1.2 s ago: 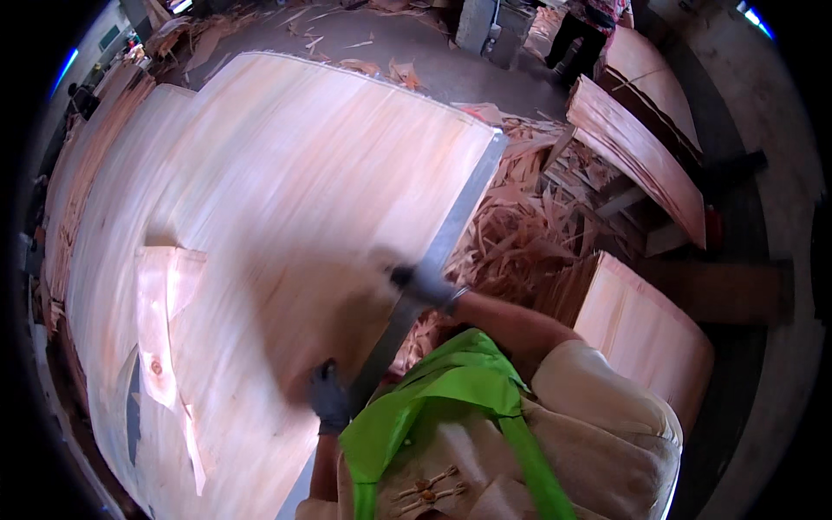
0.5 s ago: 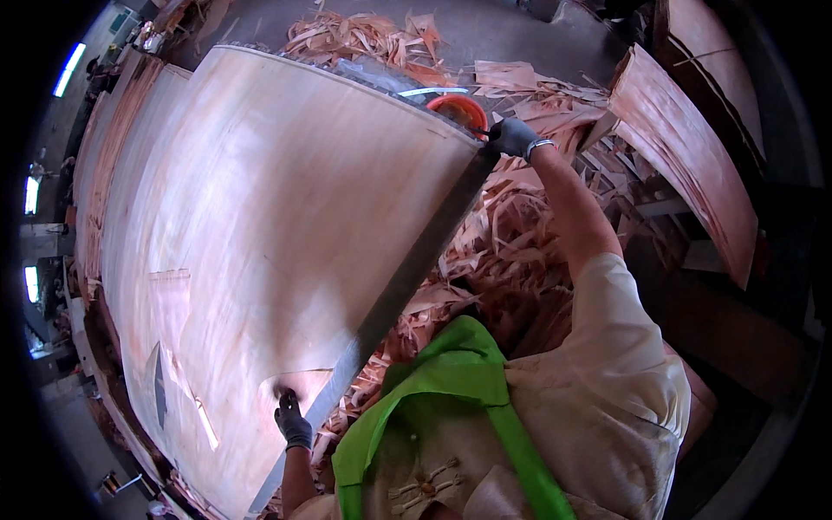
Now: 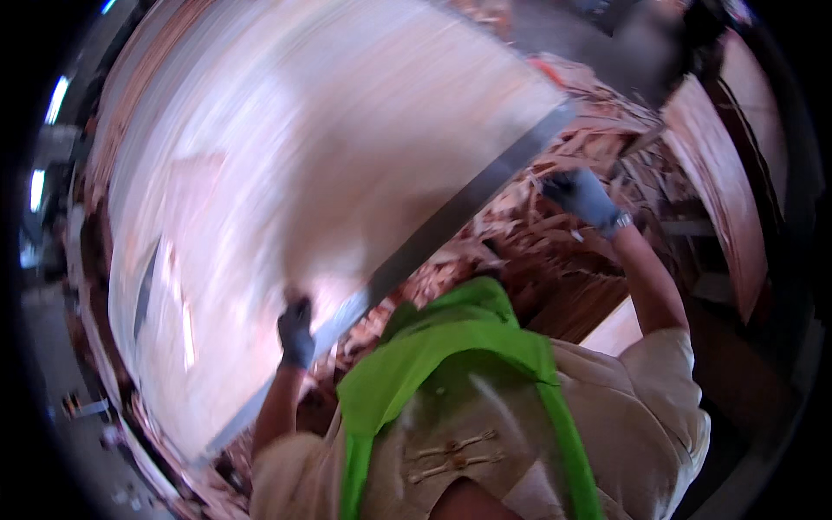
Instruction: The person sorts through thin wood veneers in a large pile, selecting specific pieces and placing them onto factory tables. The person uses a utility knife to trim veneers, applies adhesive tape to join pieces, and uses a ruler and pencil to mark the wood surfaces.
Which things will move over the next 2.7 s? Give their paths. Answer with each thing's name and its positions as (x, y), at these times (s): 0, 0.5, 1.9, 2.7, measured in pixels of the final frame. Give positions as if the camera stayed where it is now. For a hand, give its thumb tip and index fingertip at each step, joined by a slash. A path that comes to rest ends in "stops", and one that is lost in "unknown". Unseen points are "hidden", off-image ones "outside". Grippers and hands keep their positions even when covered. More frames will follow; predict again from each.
dark utility knife: (547, 182) (385, 277) (290, 275) (273, 327)
short strip of white tape: hidden (352, 286) (343, 271) (343, 271)
left hand: (308, 311)/(310, 302) (320, 290)/(327, 275) (284, 303)/(276, 286) (295, 357)/(279, 344)
right hand: (546, 188)/(546, 188) (369, 293)/(371, 292) (291, 292)/(301, 295) (285, 337)/(292, 334)

